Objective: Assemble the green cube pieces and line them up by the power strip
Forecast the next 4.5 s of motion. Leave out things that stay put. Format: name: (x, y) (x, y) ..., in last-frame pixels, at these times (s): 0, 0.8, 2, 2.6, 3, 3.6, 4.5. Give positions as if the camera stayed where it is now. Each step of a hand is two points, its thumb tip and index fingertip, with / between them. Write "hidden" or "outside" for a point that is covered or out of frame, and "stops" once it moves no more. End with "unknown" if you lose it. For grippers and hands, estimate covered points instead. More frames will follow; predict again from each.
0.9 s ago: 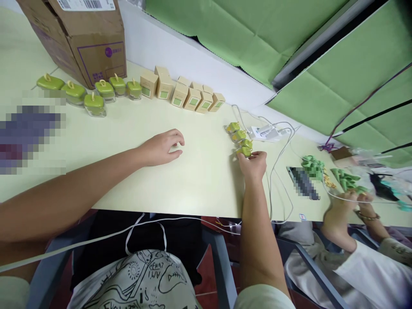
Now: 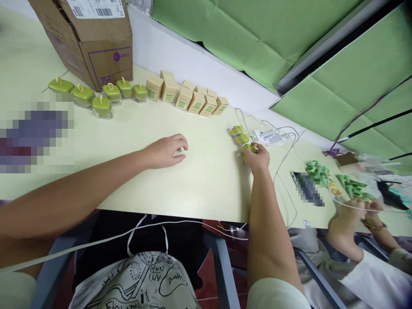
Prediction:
green cube lid with white roller: (101, 104) (101, 104) (181, 138) (190, 142) (178, 123) (175, 126) (184, 143)
clear plastic cube base: (104, 113) (104, 113) (182, 145) (192, 150) (192, 142) (207, 140) (214, 141)
left hand: (184, 156)/(184, 154) (184, 149)/(184, 147) (176, 132)/(185, 131) (187, 139)/(181, 143) (178, 109)/(167, 117) (173, 115)/(171, 122) (184, 128)/(182, 138)

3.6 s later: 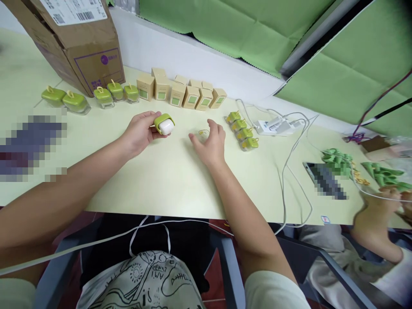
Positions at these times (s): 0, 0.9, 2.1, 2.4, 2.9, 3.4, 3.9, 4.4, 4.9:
green cube lid with white roller: (164, 124) (173, 141) (183, 136) (180, 135) (176, 136) (177, 136) (179, 137) (178, 137) (182, 140)
left hand: (163, 113)/(162, 120) (175, 125)/(173, 135) (182, 149)/(192, 131) (185, 146)/(184, 133) (185, 141)/(183, 139) (183, 145)/(184, 137) (184, 149)/(185, 139) (183, 147)/(185, 136) (188, 150)/(187, 139)
right hand: (189, 137)/(204, 121) (166, 151)/(175, 136) (180, 141)/(179, 128) (181, 137)/(174, 130) (185, 129)/(176, 142) (176, 146)/(178, 136) (173, 143)/(181, 139) (174, 146)/(180, 136) (177, 141)/(181, 139)

